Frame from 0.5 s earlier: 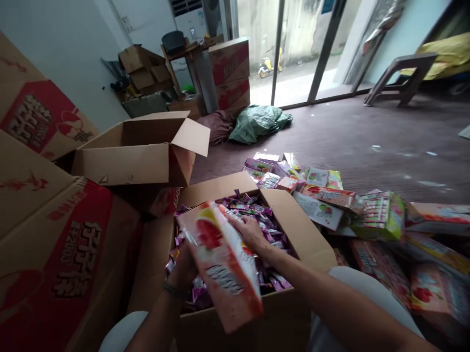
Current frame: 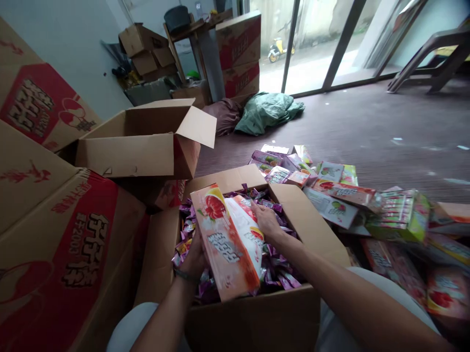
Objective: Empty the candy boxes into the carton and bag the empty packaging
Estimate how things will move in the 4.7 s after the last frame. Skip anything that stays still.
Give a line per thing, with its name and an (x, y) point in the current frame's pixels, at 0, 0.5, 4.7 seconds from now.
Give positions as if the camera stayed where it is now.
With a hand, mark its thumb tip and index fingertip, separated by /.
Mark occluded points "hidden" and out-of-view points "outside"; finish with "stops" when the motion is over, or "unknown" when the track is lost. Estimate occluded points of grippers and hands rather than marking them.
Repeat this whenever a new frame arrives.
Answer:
orange and white candy box: (228, 242) (223, 221) outside
right hand: (250, 200)/(250, 212) (257, 201)/(248, 209) outside

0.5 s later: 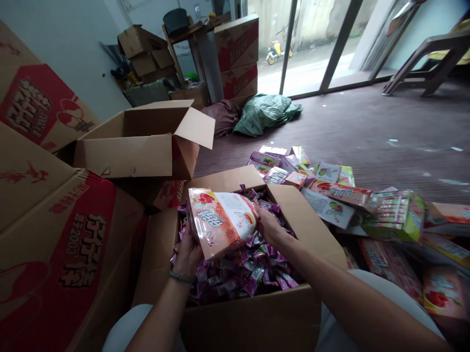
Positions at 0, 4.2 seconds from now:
orange and white candy box: (222, 221) outside
left hand: (191, 216)/(205, 213) (313, 277)/(291, 237)
right hand: (255, 202)/(247, 209) outside

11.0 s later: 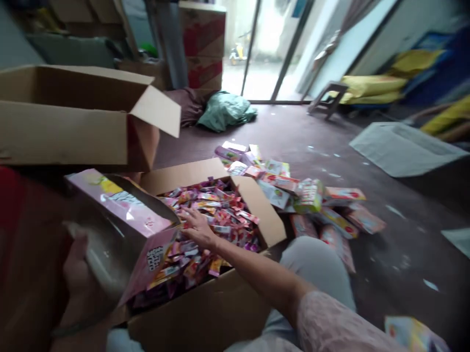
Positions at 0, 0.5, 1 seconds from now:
pink and yellow candy box: (121, 235) (423, 218) outside
right hand: (176, 230)/(175, 215) (376, 221)/(417, 203) (407, 322)/(416, 321)

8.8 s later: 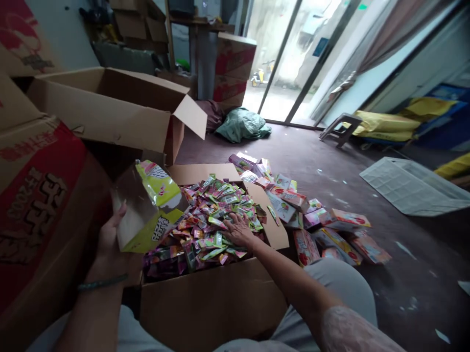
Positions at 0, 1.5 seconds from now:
left hand: (128, 205)/(138, 197) (241, 213)/(237, 198)
right hand: (222, 233)/(223, 223) (291, 237)/(285, 235)

